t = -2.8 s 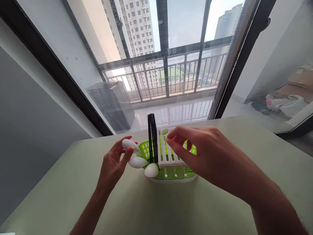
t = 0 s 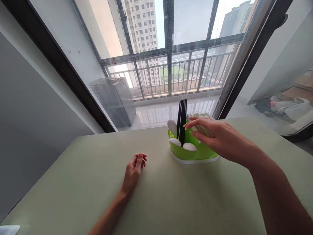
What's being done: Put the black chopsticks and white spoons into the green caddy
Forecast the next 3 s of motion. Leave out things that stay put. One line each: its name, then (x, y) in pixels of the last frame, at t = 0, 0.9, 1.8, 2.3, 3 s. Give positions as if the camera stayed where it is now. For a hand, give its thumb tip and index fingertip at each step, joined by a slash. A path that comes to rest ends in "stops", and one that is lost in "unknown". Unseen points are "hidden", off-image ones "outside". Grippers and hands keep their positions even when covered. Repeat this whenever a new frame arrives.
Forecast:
white spoon: (173, 129) (195, 121) stops
green utensil caddy: (197, 144) (217, 133) stops
left hand: (143, 154)/(148, 158) (144, 156)/(148, 158) (147, 157)/(148, 151) (158, 168)/(156, 152) (156, 169)/(155, 152)
right hand: (192, 132)/(186, 130) (215, 118)/(212, 119) (150, 160)/(146, 152) (154, 161)/(148, 152) (154, 162)/(148, 152)

